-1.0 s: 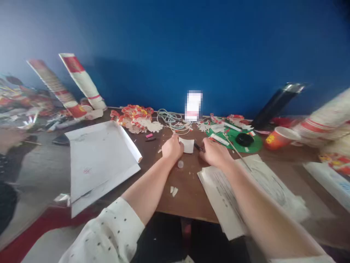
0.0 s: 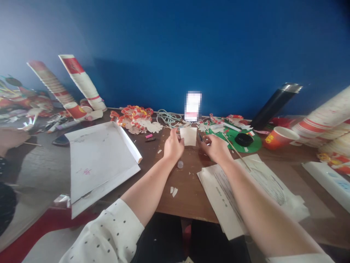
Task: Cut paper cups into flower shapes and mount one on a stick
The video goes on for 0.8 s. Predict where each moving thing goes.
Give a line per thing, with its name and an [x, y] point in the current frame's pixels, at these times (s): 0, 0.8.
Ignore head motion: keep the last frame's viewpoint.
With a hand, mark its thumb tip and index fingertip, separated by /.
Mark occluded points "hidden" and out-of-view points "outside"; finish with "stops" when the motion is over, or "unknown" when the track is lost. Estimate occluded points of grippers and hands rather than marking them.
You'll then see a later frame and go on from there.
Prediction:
slim dark pen: [201, 139] [199, 147]

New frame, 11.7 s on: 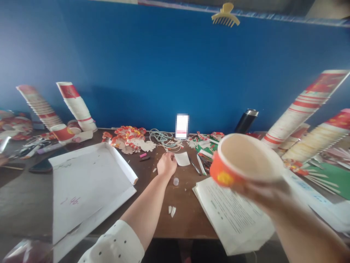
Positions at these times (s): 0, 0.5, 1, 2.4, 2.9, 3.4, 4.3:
orange-red paper cup: [244, 165] [251, 157] [254, 153] stops
black thermos lid: hidden [226, 153] [226, 152] [250, 109] [250, 109] [253, 108] [253, 108]

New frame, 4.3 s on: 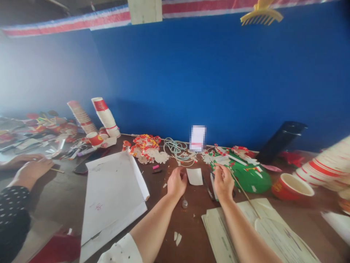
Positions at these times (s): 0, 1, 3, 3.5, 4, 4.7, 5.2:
short stack of red paper cups: hidden hidden outside outside outside [212, 178] [201, 179]
left hand: [184, 175]/[184, 168] [185, 175]/[185, 169] [186, 173]/[186, 169] [186, 174]/[187, 171] [185, 173]/[186, 169] [191, 176]/[189, 166] [196, 180]/[194, 169]
right hand: [218, 167]/[216, 164] [213, 167]/[210, 166] outside outside outside [220, 166]/[213, 164] [213, 167]/[207, 165]

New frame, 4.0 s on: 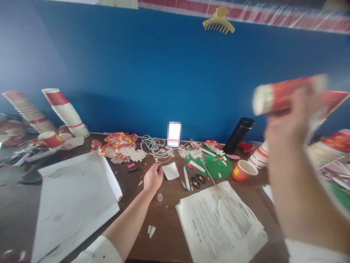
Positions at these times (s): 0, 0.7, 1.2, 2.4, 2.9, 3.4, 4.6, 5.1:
short stack of red paper cups: [289, 95] [182, 168] [176, 171] [172, 168] [169, 171] [165, 163] [167, 161] [170, 166]
left hand: [160, 169]/[162, 165] [164, 170]/[162, 162] [168, 174]/[167, 164] [165, 172]/[169, 167] [168, 173]/[167, 163] [163, 171]/[164, 179] [163, 169]/[163, 179] [159, 172]/[163, 161]
right hand: [286, 109]/[290, 97] [190, 158]/[185, 157] [184, 160]/[180, 159] [179, 168]/[184, 158] [166, 181]/[171, 165] [161, 185]/[175, 156] [175, 172]/[177, 160] [170, 175]/[173, 166]

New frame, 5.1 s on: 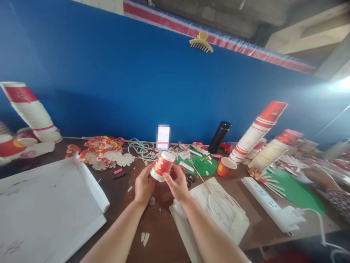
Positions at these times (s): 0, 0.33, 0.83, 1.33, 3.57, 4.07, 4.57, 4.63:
short stack of red paper cups: [163, 166] [165, 168] [167, 172] [167, 172] [234, 182] stops
stack of red and white paper cups: [271, 115] [271, 115] [271, 115] [271, 115] hidden hidden [263, 82] [247, 97]

